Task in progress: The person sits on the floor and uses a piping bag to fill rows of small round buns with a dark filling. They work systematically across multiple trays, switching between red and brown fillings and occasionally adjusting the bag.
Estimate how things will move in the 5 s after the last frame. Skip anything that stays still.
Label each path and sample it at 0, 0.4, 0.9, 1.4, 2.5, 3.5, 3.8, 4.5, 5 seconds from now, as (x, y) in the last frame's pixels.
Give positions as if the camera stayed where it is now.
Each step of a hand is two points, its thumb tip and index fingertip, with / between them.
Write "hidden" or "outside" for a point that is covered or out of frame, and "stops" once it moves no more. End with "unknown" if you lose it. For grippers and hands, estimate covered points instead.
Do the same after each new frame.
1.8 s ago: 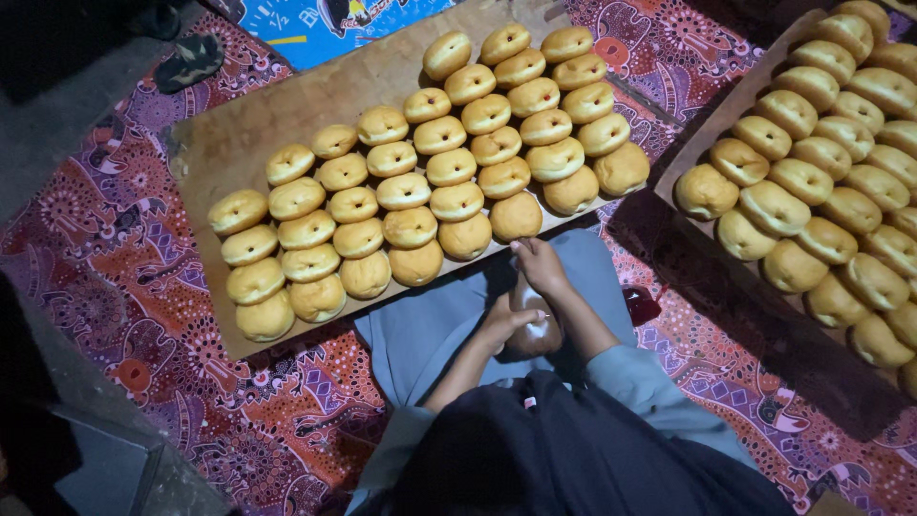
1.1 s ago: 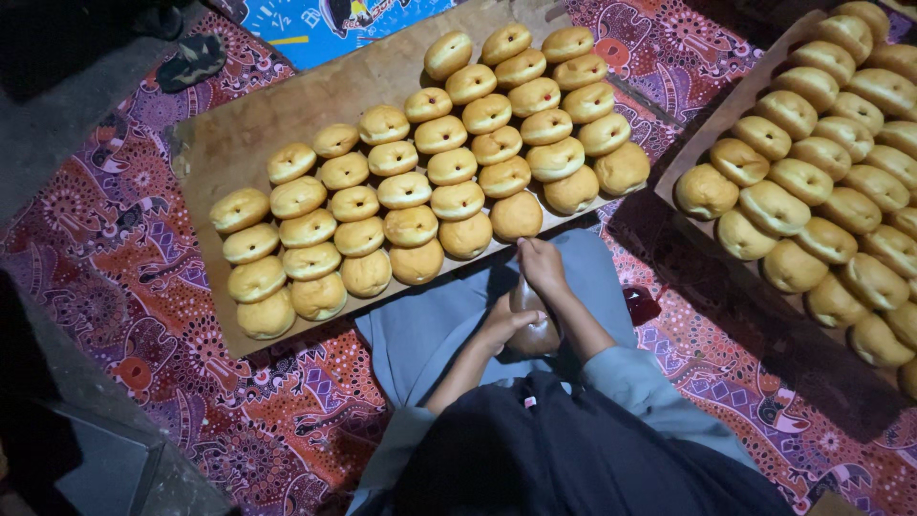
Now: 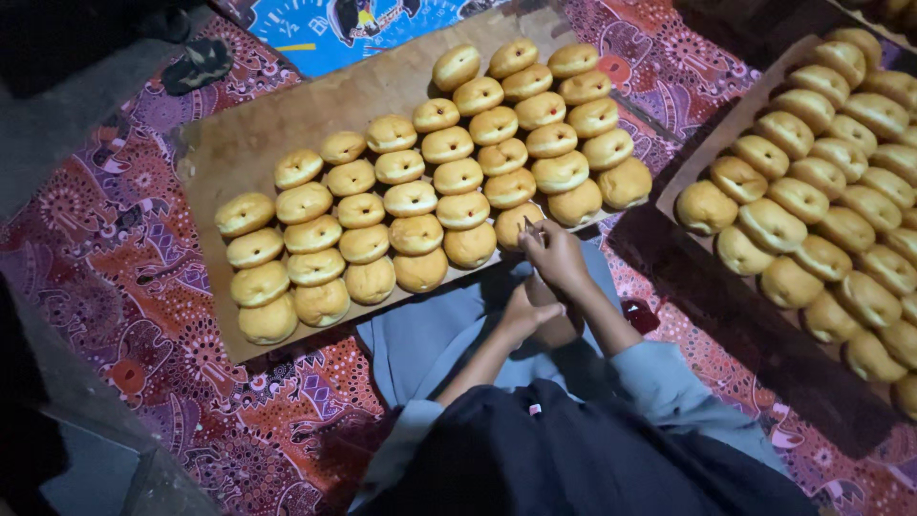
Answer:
piping bag with brown filling: (549, 304) (561, 269) (574, 256) (572, 254) (578, 239) (558, 220) (558, 222) (576, 232) (562, 201)
left hand: (563, 309)/(555, 281) (576, 266)/(567, 244) (588, 251)/(579, 227) (583, 239)/(582, 227) (592, 235)/(587, 218) (567, 218)/(560, 206) (566, 221)/(560, 211) (585, 240)/(578, 229) (578, 208)/(565, 196)
right hand: (522, 236)/(531, 236) (522, 203)/(534, 202) (526, 198)/(540, 196) (533, 204)/(538, 205) (530, 188)/(545, 178) (523, 171)/(532, 171) (527, 172)/(535, 174) (538, 187)/(546, 163) (520, 148)/(532, 141)

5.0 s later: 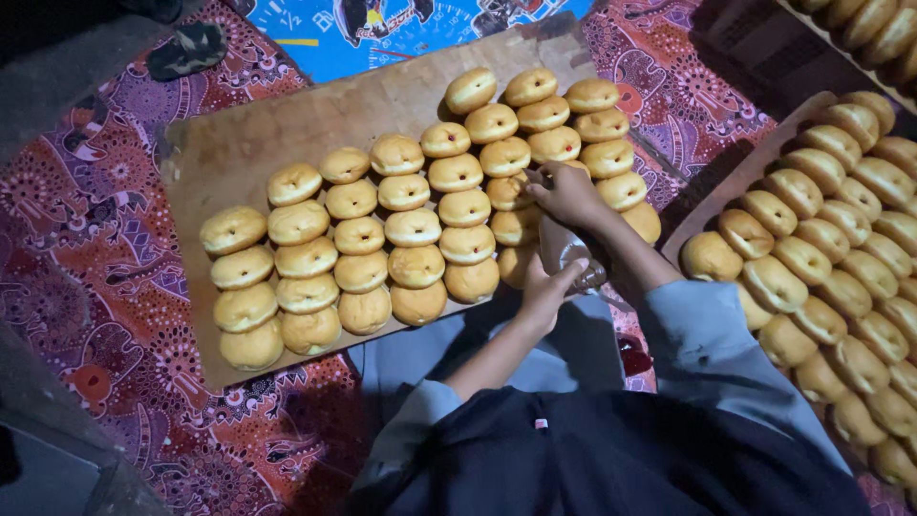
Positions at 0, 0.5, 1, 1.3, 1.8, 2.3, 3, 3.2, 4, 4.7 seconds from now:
piping bag with brown filling: (567, 249) (555, 229) (552, 230) (552, 231) (566, 231) (556, 202) (546, 183) (544, 180) (552, 183) (560, 192)
left hand: (583, 262)/(570, 245) (564, 237)/(557, 226) (558, 236)/(554, 226) (558, 237)/(551, 227) (569, 246)/(558, 231) (564, 213)/(548, 203) (552, 185)/(543, 180) (551, 181)/(540, 176) (556, 190)/(544, 182) (581, 218)/(526, 183)
right hand: (528, 190)/(541, 181) (518, 174)/(527, 177) (522, 169)/(534, 170) (526, 164)/(532, 166) (532, 173)/(539, 162) (519, 144)/(530, 139) (512, 129)/(528, 129) (513, 126)/(527, 128) (521, 118)/(526, 115) (524, 135)/(525, 131)

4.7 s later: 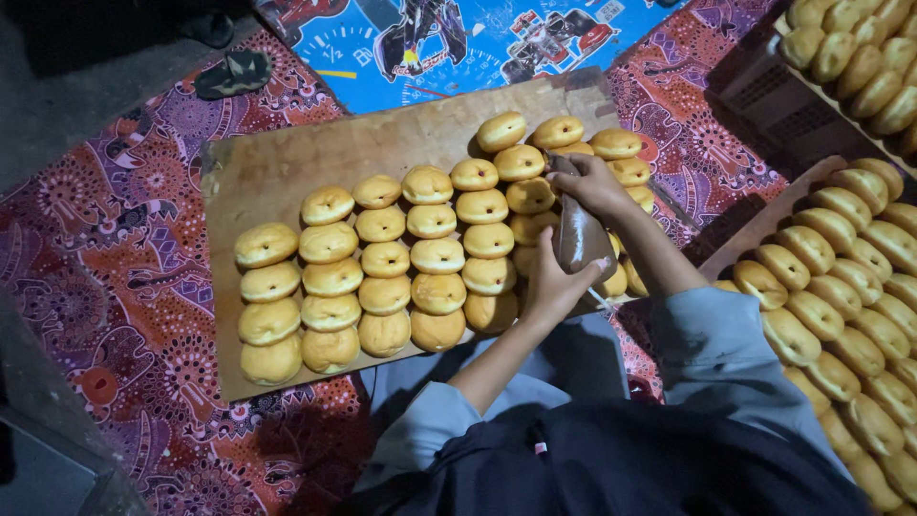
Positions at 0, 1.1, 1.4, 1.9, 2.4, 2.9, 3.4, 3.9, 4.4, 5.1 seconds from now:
piping bag with brown filling: (582, 236) (566, 232) (566, 231) (566, 230) (585, 240) (574, 198) (565, 184) stops
left hand: (602, 264)/(550, 225) (582, 241)/(553, 227) (579, 239)/(559, 224) (581, 239)/(559, 223) (594, 261)/(573, 238) (592, 214)/(549, 192) (580, 193)/(557, 178) (576, 189)/(553, 173) (575, 189)/(553, 176) (574, 193)/(552, 180)
right hand: (551, 179)/(551, 175) (533, 182)/(535, 180) (537, 179)/(535, 180) (538, 171)/(545, 176) (550, 194)/(563, 182) (528, 155)/(541, 146) (526, 152)/(531, 142) (523, 157)/(531, 145) (523, 155)/(527, 145) (517, 142)/(537, 141)

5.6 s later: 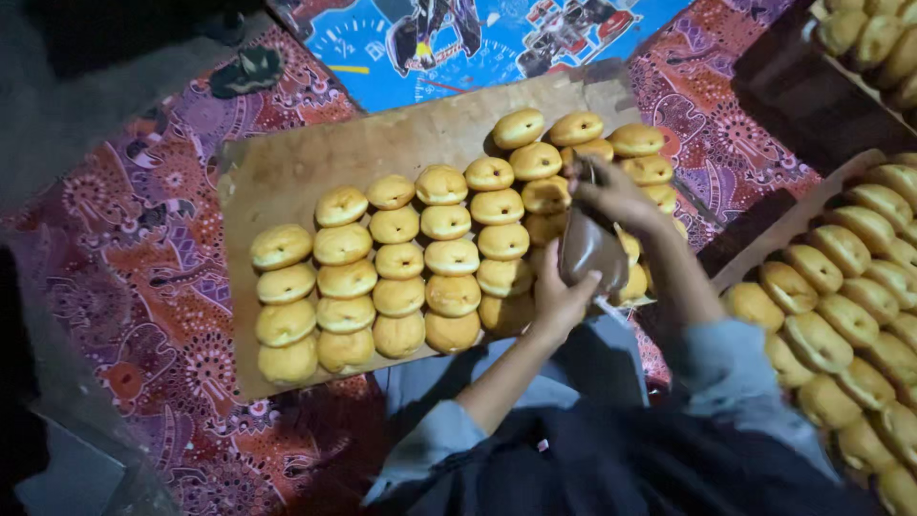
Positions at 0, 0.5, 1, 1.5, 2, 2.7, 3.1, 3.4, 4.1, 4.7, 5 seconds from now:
piping bag with brown filling: (590, 247) (525, 429) (494, 429) (473, 428) (470, 428) (464, 423) (462, 418) (461, 418) (460, 420) stops
left hand: (597, 272)/(566, 236) (519, 436)/(508, 408) (494, 435)/(497, 420) (477, 422)/(482, 416) (471, 417)/(473, 417) (464, 411)/(480, 412) (458, 399)/(473, 401) (457, 396)/(472, 401) (458, 401)/(472, 407) stops
right hand: (569, 188)/(570, 175) (515, 367)/(510, 358) (474, 375)/(466, 361) (450, 365)/(445, 366) (451, 357)/(450, 361) (450, 349)/(451, 359) (452, 337)/(448, 350) (456, 334)/(453, 346) (455, 335)/(451, 350) (446, 346)/(450, 353) (453, 337)/(454, 341)

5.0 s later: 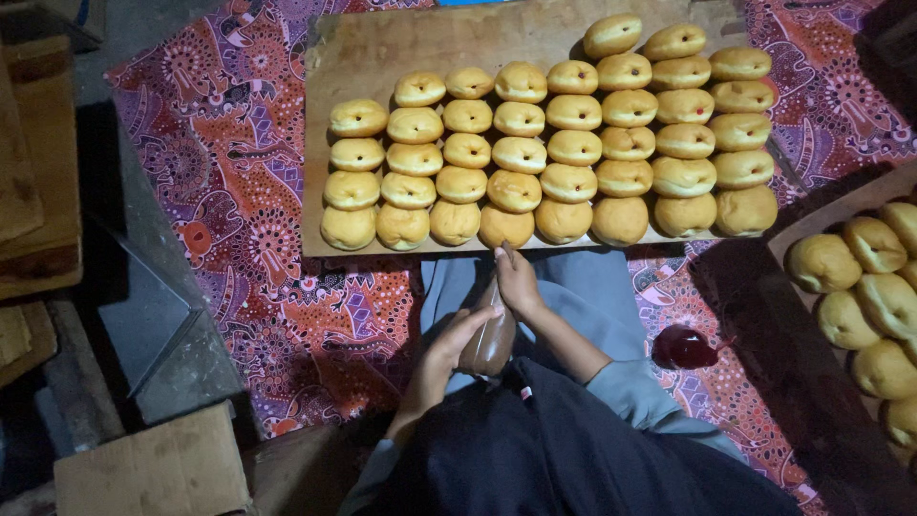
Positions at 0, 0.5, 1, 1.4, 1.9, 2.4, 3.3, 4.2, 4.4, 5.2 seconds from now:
piping bag with brown filling: (489, 330) (487, 328) (512, 329) (581, 307) (578, 289) (577, 288) (578, 289) (581, 252) (579, 246) (581, 239)
left hand: (497, 308)/(504, 320) (495, 304)/(504, 316) (521, 316)/(524, 311) (584, 295)/(586, 283) (576, 272)/(582, 265) (570, 268)/(578, 261) (574, 271)/(580, 263) (578, 234)/(581, 222) (574, 224)/(571, 207) (572, 213)/(580, 211)
right hand: (499, 248)/(498, 256) (506, 247)/(501, 261) (504, 259)/(510, 258) (532, 228)/(545, 219) (528, 215)/(544, 218) (521, 214)/(533, 218) (526, 213)/(534, 220) (527, 194)/(547, 184) (529, 187)/(543, 185) (529, 180)/(543, 184)

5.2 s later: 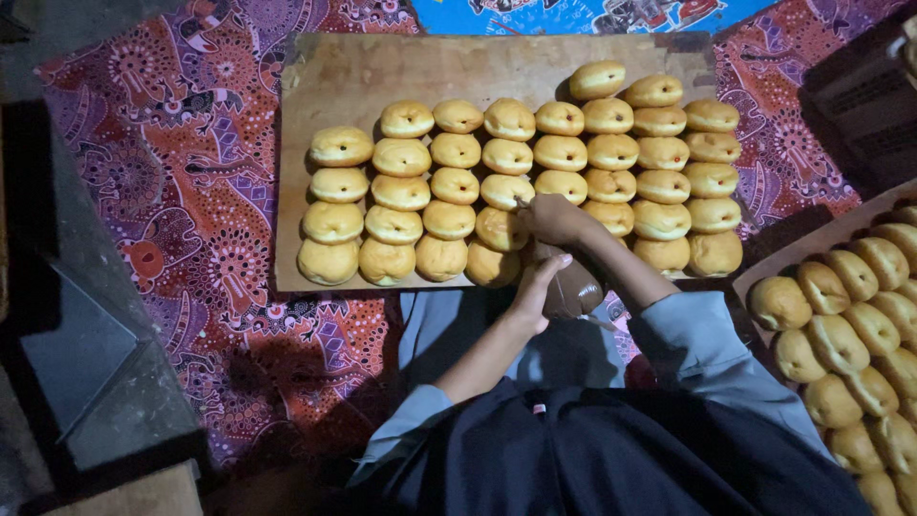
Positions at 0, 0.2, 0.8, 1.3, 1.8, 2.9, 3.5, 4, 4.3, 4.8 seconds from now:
piping bag with brown filling: (569, 282) (576, 288) (607, 344) (614, 325) (587, 259) (585, 232) (588, 219) (571, 201) (569, 205) (564, 204)
left hand: (564, 259)/(569, 256) (576, 275)/(578, 265) (623, 355)/(618, 334) (607, 351)/(599, 309) (595, 284)/(574, 259) (580, 243)/(582, 224) (594, 234)/(584, 218) (579, 210)/(558, 198) (573, 210)/(536, 203) (568, 206)/(551, 196)
right hand: (519, 219)/(531, 223) (525, 232)/(528, 232) (598, 271)/(605, 255) (604, 240)/(608, 230) (536, 196)/(545, 186) (526, 183)/(544, 180) (539, 167)/(551, 158) (529, 155)/(542, 150) (528, 154)/(534, 153) (527, 154)/(518, 151)

